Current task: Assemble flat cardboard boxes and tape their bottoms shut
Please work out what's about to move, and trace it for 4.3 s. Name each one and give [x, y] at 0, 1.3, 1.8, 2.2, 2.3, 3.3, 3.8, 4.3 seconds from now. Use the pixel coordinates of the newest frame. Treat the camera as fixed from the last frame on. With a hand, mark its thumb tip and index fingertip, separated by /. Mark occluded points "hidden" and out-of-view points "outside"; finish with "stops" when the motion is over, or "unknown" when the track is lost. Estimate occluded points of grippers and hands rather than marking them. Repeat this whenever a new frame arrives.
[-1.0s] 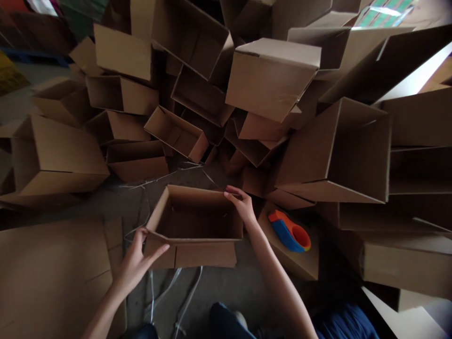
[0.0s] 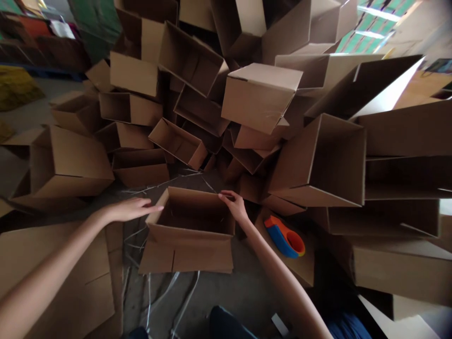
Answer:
left hand: [162, 207]/[148, 213] [158, 211]/[146, 223] [153, 212]/[149, 222] [152, 210]/[153, 218] [152, 210]/[152, 218] unknown
right hand: [220, 194]/[221, 192] [231, 207]/[219, 204] unknown

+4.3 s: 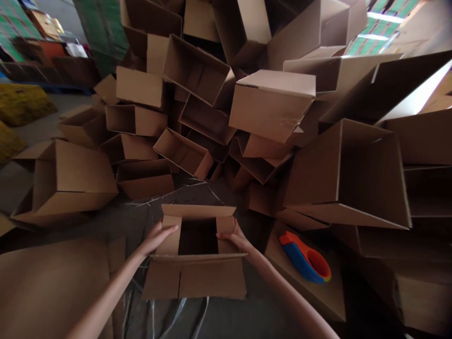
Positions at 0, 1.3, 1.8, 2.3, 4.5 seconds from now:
right hand: [219, 234]/[225, 216] [220, 226]/[226, 217] [239, 212]/[244, 197] [202, 249]/[204, 239] [196, 231]/[203, 234]

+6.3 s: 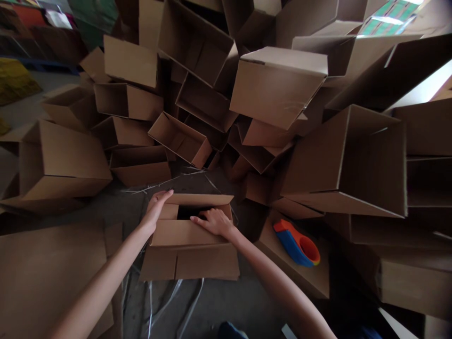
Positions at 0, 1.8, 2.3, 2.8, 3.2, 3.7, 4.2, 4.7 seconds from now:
right hand: [191, 218]/[200, 219] [191, 218]/[199, 219] [191, 218]/[199, 220] [191, 219]/[199, 221] [191, 219]/[199, 211] stops

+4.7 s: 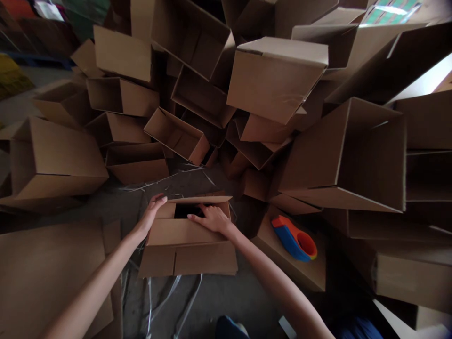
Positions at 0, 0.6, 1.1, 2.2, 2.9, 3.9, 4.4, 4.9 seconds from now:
left hand: [166, 197]/[165, 195] [166, 203]/[164, 196] [165, 203]/[163, 196] [168, 211]/[162, 199] [170, 213]/[164, 203] stops
right hand: [189, 216]/[197, 208] [189, 216]/[195, 206] [194, 218]/[194, 219] [198, 214]/[196, 215] [196, 213]/[198, 218] [190, 200]/[192, 202] [189, 189]/[190, 183] [184, 195]/[184, 187]

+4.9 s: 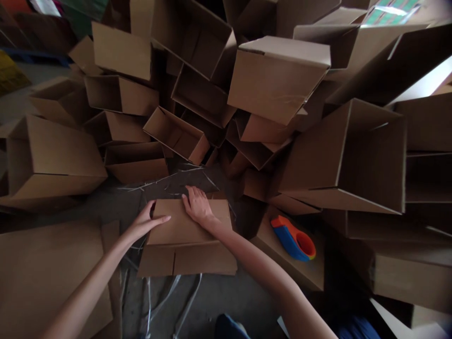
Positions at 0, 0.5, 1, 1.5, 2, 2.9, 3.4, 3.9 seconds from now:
left hand: [170, 215]/[163, 202] [162, 191]/[166, 190] [170, 193]/[169, 198] stops
right hand: [184, 195]/[184, 187] [186, 195]/[187, 183] [186, 195]/[187, 179] [185, 195]/[186, 195] [185, 196]/[186, 200] [178, 207]/[176, 200] [186, 196]/[184, 191] [194, 196]/[192, 193]

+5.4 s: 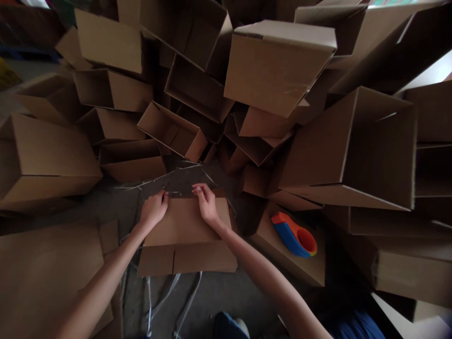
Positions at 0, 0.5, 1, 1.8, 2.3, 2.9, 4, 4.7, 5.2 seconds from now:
left hand: [166, 194]/[167, 198] [166, 192]/[171, 197] [161, 189]/[167, 192] [167, 213]/[155, 197] [167, 214]/[157, 197] [168, 213]/[159, 199] stops
right hand: [198, 186]/[192, 188] [200, 185]/[194, 188] [196, 187]/[190, 192] [206, 186]/[201, 185] [214, 200]/[220, 191] [209, 210]/[220, 193] [212, 214]/[219, 201] [239, 212]/[241, 204] [288, 244]/[291, 244]

